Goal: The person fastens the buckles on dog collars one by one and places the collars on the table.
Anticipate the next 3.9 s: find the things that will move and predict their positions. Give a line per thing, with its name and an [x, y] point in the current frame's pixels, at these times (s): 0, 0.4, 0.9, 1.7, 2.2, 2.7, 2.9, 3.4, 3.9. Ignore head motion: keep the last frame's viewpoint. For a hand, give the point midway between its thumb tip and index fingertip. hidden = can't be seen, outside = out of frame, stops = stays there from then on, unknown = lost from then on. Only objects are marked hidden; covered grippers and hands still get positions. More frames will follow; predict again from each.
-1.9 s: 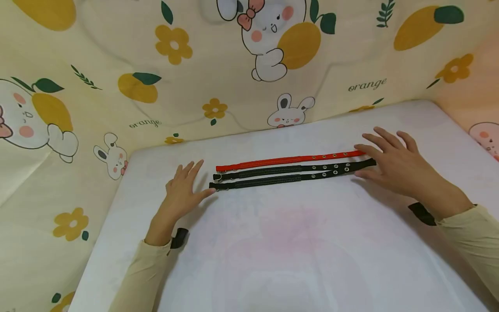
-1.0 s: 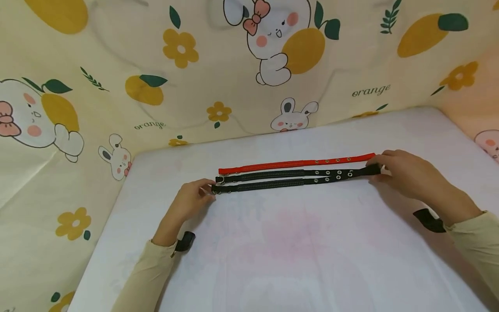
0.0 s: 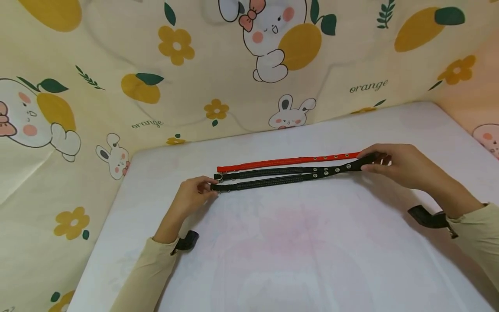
black dog collar: [290, 179] [291, 182] [292, 183] [286, 184] [286, 185] [282, 187] [280, 192] stops
left hand: [221, 189] [220, 192] [220, 188] [220, 186] [219, 182] [222, 173] [223, 166] [231, 159] [234, 159]
right hand: [365, 166] [366, 162] [365, 161] [342, 159] [339, 163] [334, 156] [326, 153] [318, 150] [312, 149]

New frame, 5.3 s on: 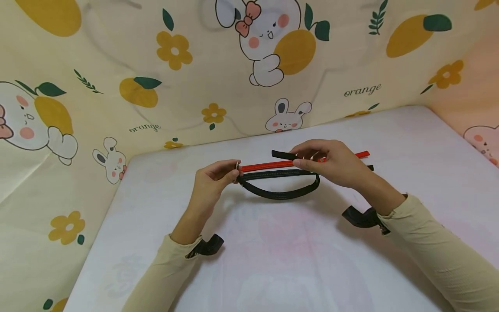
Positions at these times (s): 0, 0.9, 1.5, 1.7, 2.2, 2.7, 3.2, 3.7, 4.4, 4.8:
black dog collar: [283, 196] [281, 203] [280, 205] [279, 205] [279, 205] [276, 202] [276, 204] [273, 199] [278, 199] [280, 199]
left hand: [244, 167] [250, 170] [253, 172] [255, 173] [258, 175] [258, 175] [263, 180] [252, 173] [264, 174] [268, 173]
right hand: [296, 159] [288, 171] [284, 176] [281, 178] [279, 179] [273, 177] [269, 181] [281, 172] [281, 172] [277, 173]

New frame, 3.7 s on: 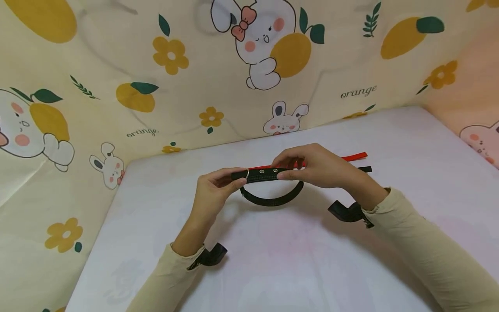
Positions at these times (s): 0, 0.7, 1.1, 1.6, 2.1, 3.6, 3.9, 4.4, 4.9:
left hand: [250, 176] [262, 176] [266, 175] [262, 170] stops

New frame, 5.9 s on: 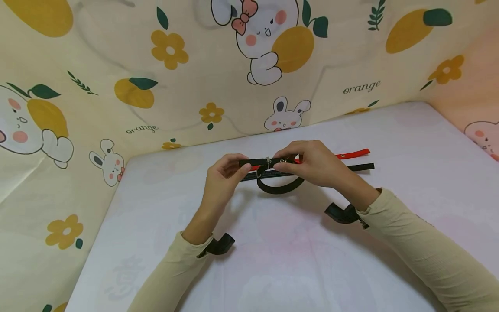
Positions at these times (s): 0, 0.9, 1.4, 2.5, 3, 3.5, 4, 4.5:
black dog collar: [279, 190] [277, 199] [275, 194] [275, 195] [272, 195] [271, 195] [268, 190] [267, 190]
left hand: [255, 162] [265, 171] [258, 165] [263, 165] [261, 163] [260, 161] [256, 163] [255, 161]
right hand: [279, 165] [273, 173] [276, 168] [281, 151] [279, 153] [280, 154] [282, 153] [284, 153]

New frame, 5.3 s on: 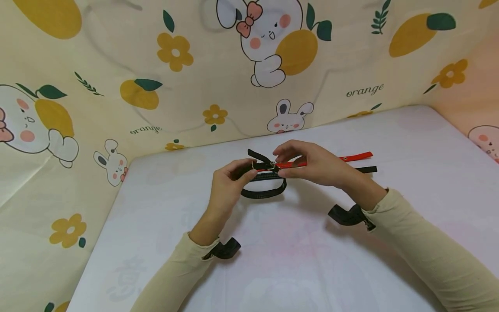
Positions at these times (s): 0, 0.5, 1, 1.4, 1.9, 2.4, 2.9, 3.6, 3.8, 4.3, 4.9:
black dog collar: [263, 194] [265, 198] [264, 198] [265, 198] [266, 198] [267, 199] [267, 198] [267, 198] [265, 198] [267, 194] [273, 200]
left hand: [261, 166] [270, 176] [269, 175] [269, 175] [270, 176] [271, 177] [272, 176] [271, 174] [266, 171] [260, 166] [264, 169]
right hand: [281, 165] [273, 167] [275, 170] [275, 175] [276, 176] [277, 178] [276, 177] [275, 175] [276, 176] [278, 169] [284, 162]

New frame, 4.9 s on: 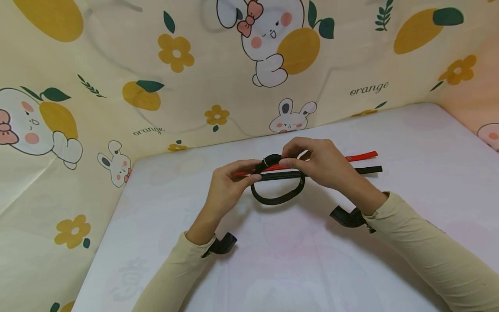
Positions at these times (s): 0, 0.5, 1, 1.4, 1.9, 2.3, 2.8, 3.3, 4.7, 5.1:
black dog collar: [275, 201] [263, 191] [264, 197] [259, 196] [259, 195] [258, 203] [260, 218] [263, 222] stops
left hand: [266, 170] [243, 155] [246, 157] [246, 169] [245, 167] [244, 176] [249, 195] [252, 197] [226, 183] [227, 183]
right hand: [286, 162] [287, 161] [285, 160] [282, 160] [281, 166] [279, 176] [281, 196] [285, 196] [371, 169] [373, 160]

